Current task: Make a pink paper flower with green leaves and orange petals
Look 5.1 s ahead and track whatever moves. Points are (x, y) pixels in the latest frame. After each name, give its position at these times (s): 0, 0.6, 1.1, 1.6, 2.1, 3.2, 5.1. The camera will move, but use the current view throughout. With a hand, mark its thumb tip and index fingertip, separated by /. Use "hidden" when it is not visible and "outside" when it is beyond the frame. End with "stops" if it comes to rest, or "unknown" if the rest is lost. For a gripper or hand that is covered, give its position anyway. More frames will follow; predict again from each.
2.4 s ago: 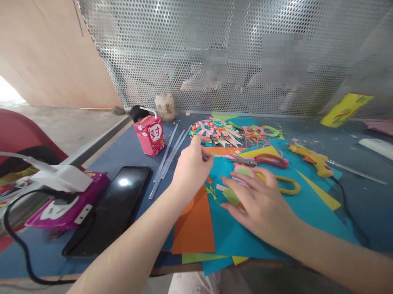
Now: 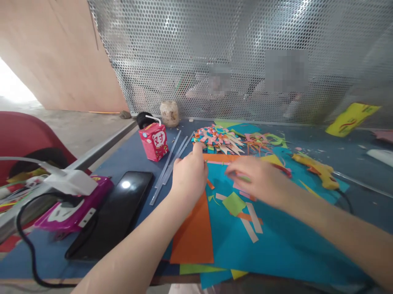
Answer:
yellow hot glue gun: (317, 169) (317, 169) (317, 169) (317, 169) (317, 169) (317, 169) (315, 151)
thin green paper scraps: (243, 178) (225, 202) (227, 200) hidden hidden (276, 136) hidden
left hand: (201, 164)/(204, 150) (201, 165)/(204, 150) (203, 166)/(206, 151) (204, 166)/(207, 151) (205, 167)/(209, 151) (227, 171)/(220, 158) (223, 171)/(221, 171)
right hand: (231, 172)/(227, 174) (216, 203)/(209, 193) (225, 209)/(210, 202) (251, 280)/(234, 269) (255, 280)/(245, 271) (270, 127)/(270, 126) (303, 154)/(315, 165)

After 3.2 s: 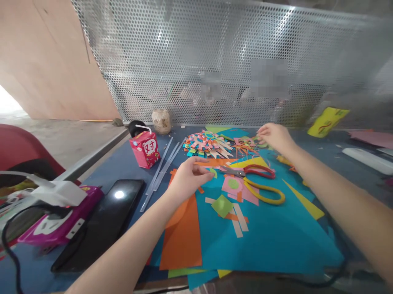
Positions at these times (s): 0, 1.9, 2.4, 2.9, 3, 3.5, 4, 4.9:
yellow hot glue gun: (286, 162) (295, 153) (282, 151) (261, 149) (259, 154) (256, 160) stops
small green paper leaf: (213, 172) (211, 179) (211, 179) (214, 180) (215, 179) (215, 178) stops
left hand: (214, 175)/(208, 163) (212, 175)/(211, 175) (210, 174)/(211, 176) (214, 177)/(213, 176) (215, 175)/(212, 176) (215, 175)/(210, 179) stops
right hand: (255, 132)/(255, 132) (287, 156)/(298, 166) unknown

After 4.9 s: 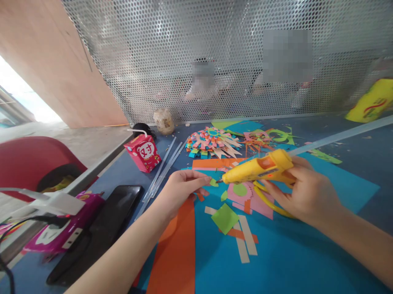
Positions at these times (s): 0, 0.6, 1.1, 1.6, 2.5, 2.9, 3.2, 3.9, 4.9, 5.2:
yellow hot glue gun: (261, 167) (257, 168) (315, 145) (319, 151) (328, 165) stops
small green paper leaf: (213, 182) (212, 176) (210, 179) (209, 179) (211, 181) (213, 182) (218, 185) (228, 209) stops
left hand: (213, 180)/(207, 184) (210, 172)/(207, 177) (210, 174)/(204, 170) (210, 174)/(203, 170) (212, 176)/(207, 172) (214, 177)/(208, 173) (220, 183)/(215, 175) (233, 204)/(227, 180) stops
right hand: (268, 176)/(271, 175) (264, 178)/(269, 169) (307, 149)/(329, 146) unknown

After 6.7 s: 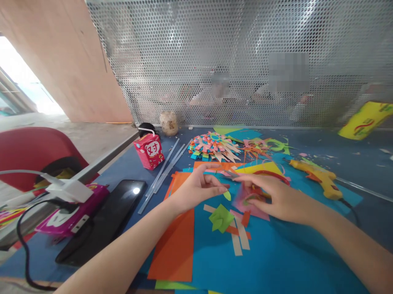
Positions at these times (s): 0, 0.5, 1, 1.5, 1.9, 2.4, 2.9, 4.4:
pink paper flower with green center: (249, 197) (249, 191) (247, 186) (239, 186) (256, 189) (254, 197) (252, 197) (242, 201)
small green paper leaf: (227, 194) (225, 191) (230, 195) (233, 195) (226, 187) (225, 182) stops
left hand: (228, 189)/(223, 169) (227, 185)/(219, 166) (230, 192)/(226, 167) (231, 194)/(229, 174) (225, 184)/(217, 165) (221, 178)/(212, 164) (222, 177)/(212, 165) (223, 178)/(212, 171)
right hand: (249, 200)/(234, 179) (249, 190)/(239, 176) (247, 183)/(246, 171) (240, 187)/(238, 169) (256, 187)/(251, 179) (261, 195)/(252, 190) (256, 196)/(246, 191) (252, 201)/(239, 202)

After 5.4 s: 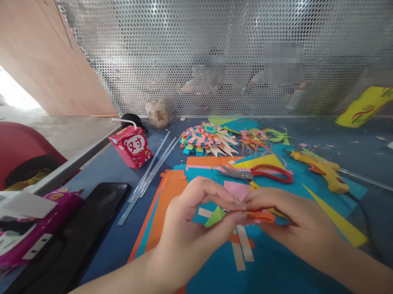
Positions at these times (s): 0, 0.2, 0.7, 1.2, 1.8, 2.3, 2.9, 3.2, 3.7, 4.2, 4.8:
pink paper flower with green center: (249, 216) (248, 215) (243, 210) (243, 212) (240, 215) (240, 219) (243, 220) (242, 220) (242, 219) (243, 218) (248, 218)
small green paper leaf: hidden hidden (241, 204) (238, 207) (241, 201) (238, 197) (238, 200) (236, 200) (237, 200) (235, 194) (238, 218)
left hand: (243, 214)/(236, 208) (242, 214)/(234, 204) (240, 198)/(229, 183) (237, 196)/(225, 184) (238, 190)/(228, 176) (236, 196)/(226, 174) (230, 201)/(225, 184) (230, 203)/(228, 190) (230, 203)/(229, 192) (238, 203)/(228, 179) (239, 195)/(231, 187)
right hand: (256, 211)/(249, 213) (252, 210)/(249, 212) (243, 213)/(241, 210) (245, 216)/(242, 213) (244, 212)/(242, 212) (240, 213)/(251, 220) (242, 215)/(254, 222) (242, 214)/(250, 224) (242, 215)/(251, 223) (244, 210)/(240, 191) (275, 236)/(254, 230)

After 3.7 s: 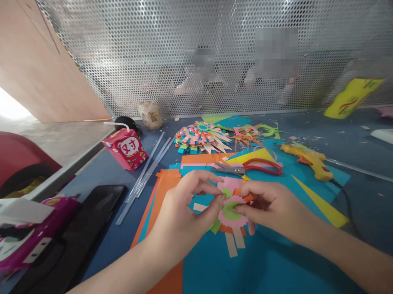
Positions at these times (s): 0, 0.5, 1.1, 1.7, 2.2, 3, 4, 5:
pink paper flower with green center: (232, 210) (233, 208) (237, 208) (239, 206) (239, 205) (235, 190) (233, 208) (237, 196)
small green paper leaf: (227, 193) (225, 188) (228, 209) hidden hidden (229, 171) (223, 189) hidden
left hand: (220, 196)/(218, 186) (227, 195)/(218, 173) (228, 188)/(221, 181) (231, 206)/(224, 181) (230, 216)/(224, 186) (212, 182)/(207, 167) (229, 193)/(218, 170) (232, 205)/(223, 183)
right hand: (232, 206)/(241, 213) (234, 201)/(230, 184) (260, 222)/(242, 218) (252, 225)/(246, 229) (249, 230)/(245, 235) (233, 187)/(240, 182) (233, 203)/(237, 199) (259, 227)/(243, 219)

